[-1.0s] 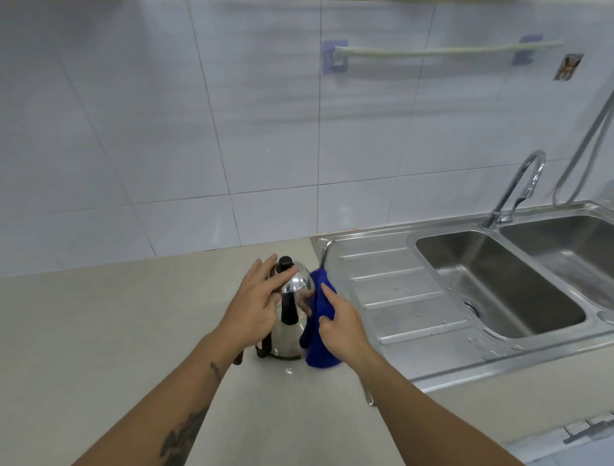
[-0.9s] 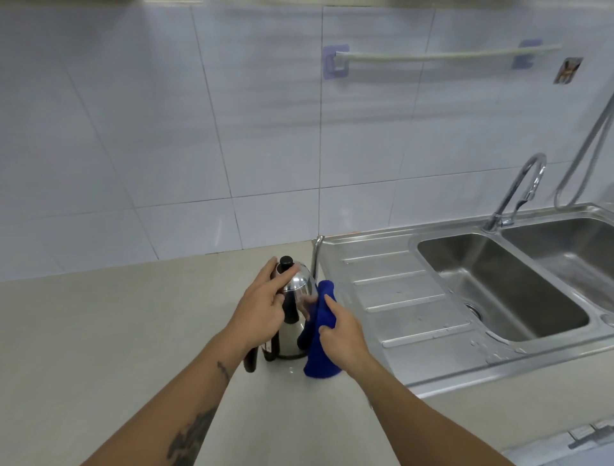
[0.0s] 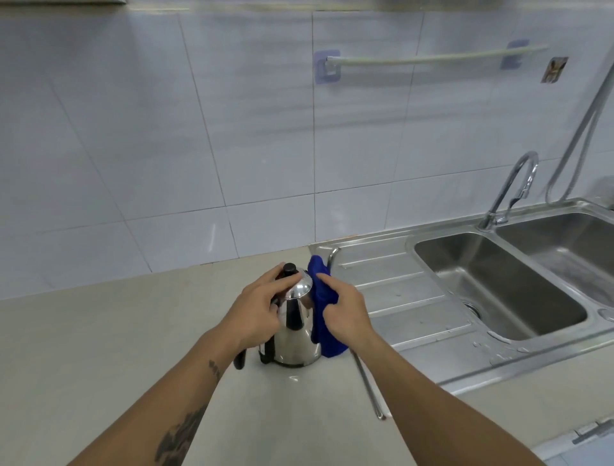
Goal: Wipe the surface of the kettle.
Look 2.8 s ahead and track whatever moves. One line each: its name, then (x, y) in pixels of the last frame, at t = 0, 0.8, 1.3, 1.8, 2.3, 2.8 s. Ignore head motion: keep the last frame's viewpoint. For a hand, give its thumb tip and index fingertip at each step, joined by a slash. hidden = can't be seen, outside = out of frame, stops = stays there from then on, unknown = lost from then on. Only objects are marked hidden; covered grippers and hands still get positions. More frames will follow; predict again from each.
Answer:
stainless steel gooseneck kettle: (293, 321) (299, 320) (298, 320) (294, 318) (289, 278) (287, 248)
blue cloth: (324, 309) (382, 349) (388, 361) stops
left hand: (272, 304)/(300, 273) (292, 314)/(301, 272) (277, 308)/(286, 278) (248, 314)/(264, 289) (246, 271)/(261, 251) (247, 244)/(262, 226)
right hand: (330, 311)/(321, 274) (381, 372)/(373, 335) (364, 337)/(359, 312) (342, 287)/(334, 278) (331, 259)/(324, 253) (322, 233)/(318, 226)

